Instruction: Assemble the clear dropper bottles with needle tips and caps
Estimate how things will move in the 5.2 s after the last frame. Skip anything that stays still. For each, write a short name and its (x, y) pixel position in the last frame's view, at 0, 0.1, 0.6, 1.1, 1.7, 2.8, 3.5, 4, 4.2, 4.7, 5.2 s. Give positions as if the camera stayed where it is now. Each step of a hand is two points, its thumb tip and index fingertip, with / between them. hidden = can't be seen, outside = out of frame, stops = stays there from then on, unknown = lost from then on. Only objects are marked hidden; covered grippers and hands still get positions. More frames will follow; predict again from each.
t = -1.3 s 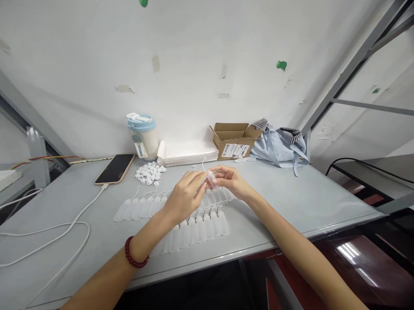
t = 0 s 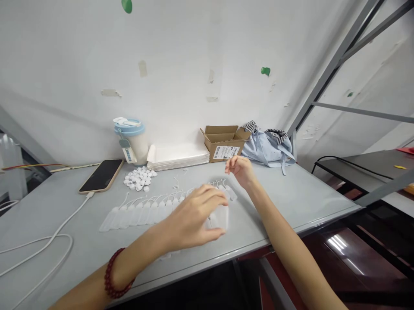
clear dropper bottle: (222, 217) (229, 222) (224, 225) (220, 227) (220, 223) stops
clear dropper bottle: hidden hidden hidden hidden hidden (229, 161) (199, 182) stops
white needle-tip cap: hidden hidden hidden hidden hidden (175, 180) (194, 178) (195, 174) stops
left hand: (223, 228)/(231, 208) (232, 236)/(239, 217) (227, 230)/(225, 221) (218, 229)/(220, 224) (171, 178)/(175, 178) (165, 186)/(177, 183) (181, 190)/(196, 180) (187, 190)/(200, 177) (188, 190)/(201, 178) (191, 193)/(203, 184) (190, 189)/(198, 181)
right hand: (232, 165)/(234, 167) (237, 163)/(239, 163) (237, 163)/(237, 163) (237, 163)/(235, 162) (226, 169)/(224, 159) (229, 167)/(226, 161) (198, 184)/(196, 179) (199, 183)/(195, 172) (199, 182)/(194, 173) (200, 181)/(197, 175) (200, 183)/(199, 177)

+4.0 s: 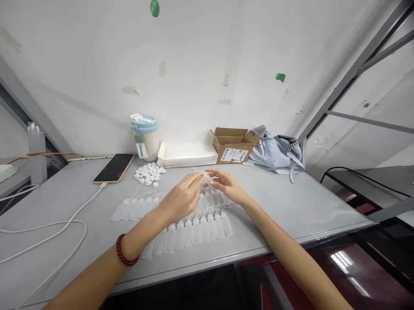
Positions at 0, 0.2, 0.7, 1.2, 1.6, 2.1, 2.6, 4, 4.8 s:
clear dropper bottle: (207, 178) (208, 178) (208, 176) (208, 179) (205, 187) (205, 192) (206, 188) (235, 227) (233, 222)
white needle-tip cap: (204, 174) (205, 174) (206, 173) (206, 175) (202, 182) (201, 185) (206, 180) hidden (229, 213)
left hand: (197, 188)/(211, 177) (199, 189)/(212, 178) (201, 192)/(214, 184) (201, 187)/(209, 181) (206, 184)/(204, 184) (206, 184)/(206, 179) (205, 184)/(200, 165) (239, 230)/(236, 222) (190, 173)/(193, 174)
right hand: (210, 182)/(205, 172) (210, 182)/(204, 172) (211, 180)/(207, 174) (210, 183)/(209, 177) (205, 195)/(209, 182) (207, 194)/(209, 179) (210, 188)/(209, 177) (237, 163)/(237, 166) (240, 170)/(238, 161)

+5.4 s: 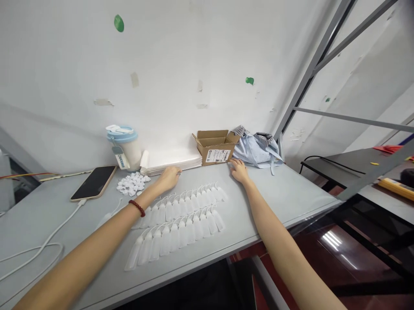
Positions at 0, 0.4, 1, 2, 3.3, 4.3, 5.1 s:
clear dropper bottle: hidden (226, 168) (207, 168) (186, 187) (196, 176) (175, 186) (179, 183)
right hand: (232, 169)/(228, 160) (224, 167)/(224, 164) (206, 169)/(203, 168) (187, 191)/(181, 185) (195, 175)/(193, 175) (175, 186)/(171, 187) (179, 179)/(178, 182)

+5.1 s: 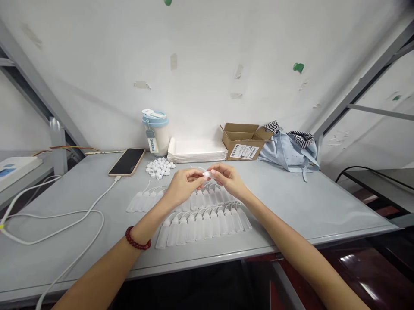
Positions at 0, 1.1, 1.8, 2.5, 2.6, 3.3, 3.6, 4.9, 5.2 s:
clear dropper bottle: (210, 175) (208, 175) (209, 175) (210, 174) (210, 175) (235, 157) (237, 157) (237, 171) (245, 163)
small white cap: (206, 174) (203, 174) (204, 176) (204, 176) (204, 176) (231, 155) (233, 156) (233, 169) (240, 162)
left hand: (210, 177)/(209, 177) (208, 173)/(206, 185) (209, 175)/(205, 188) (210, 177)/(205, 192) (210, 177)/(204, 192) (162, 172)/(165, 170) (167, 172)/(170, 170) (177, 175)/(178, 176) (178, 176)/(180, 175)
right hand: (211, 171)/(208, 173) (212, 170)/(210, 171) (212, 171)/(209, 172) (213, 171)/(210, 172) (214, 170)/(210, 171) (234, 158)/(232, 155) (239, 158)/(237, 157) (239, 175)/(243, 176) (244, 180)/(248, 183)

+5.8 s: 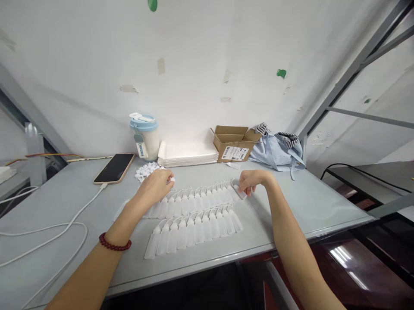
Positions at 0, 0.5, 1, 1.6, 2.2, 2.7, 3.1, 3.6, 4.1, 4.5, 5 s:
clear dropper bottle: (240, 192) (222, 173) (208, 187) (209, 186) (207, 183) stops
small white cap: (172, 179) (189, 179) (197, 181) (200, 186) (200, 183) stops
left hand: (171, 180)/(173, 180) (191, 180)/(189, 180) (200, 183)/(202, 185) (202, 188)/(203, 189) (202, 184)/(203, 185) (202, 186)/(202, 185) (207, 186)/(199, 183) (206, 182)/(206, 184) (207, 186)/(205, 185) (208, 187)/(205, 186) (207, 180)/(201, 188)
right hand: (240, 194)/(245, 193) (222, 175)/(222, 174) (212, 187)/(203, 192) (207, 184)/(210, 192) (202, 183)/(206, 190) (203, 182)/(206, 191) stops

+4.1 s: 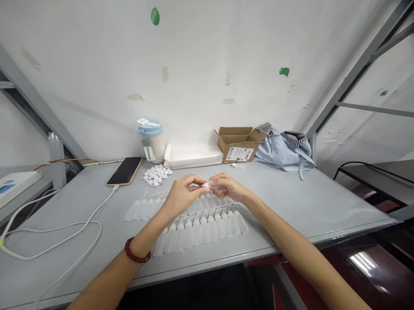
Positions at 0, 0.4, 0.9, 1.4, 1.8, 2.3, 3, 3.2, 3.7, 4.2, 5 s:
left hand: (210, 188)/(209, 186) (211, 188)/(209, 187) (211, 182)/(205, 190) (210, 186)/(209, 186) (205, 181)/(202, 181) (205, 180)/(204, 187) (204, 182)/(199, 194) (204, 181)/(202, 193) (202, 184)/(204, 184) (202, 175)/(204, 191) (206, 185)/(203, 197)
right hand: (209, 184)/(214, 192) (209, 184)/(214, 191) (209, 183)/(212, 191) (207, 181)/(214, 192) (210, 174)/(208, 179) (211, 174)/(208, 180) (210, 174)/(208, 180) (210, 174)/(208, 179) (210, 177)/(206, 178) (207, 177)/(208, 185) (209, 177)/(221, 185)

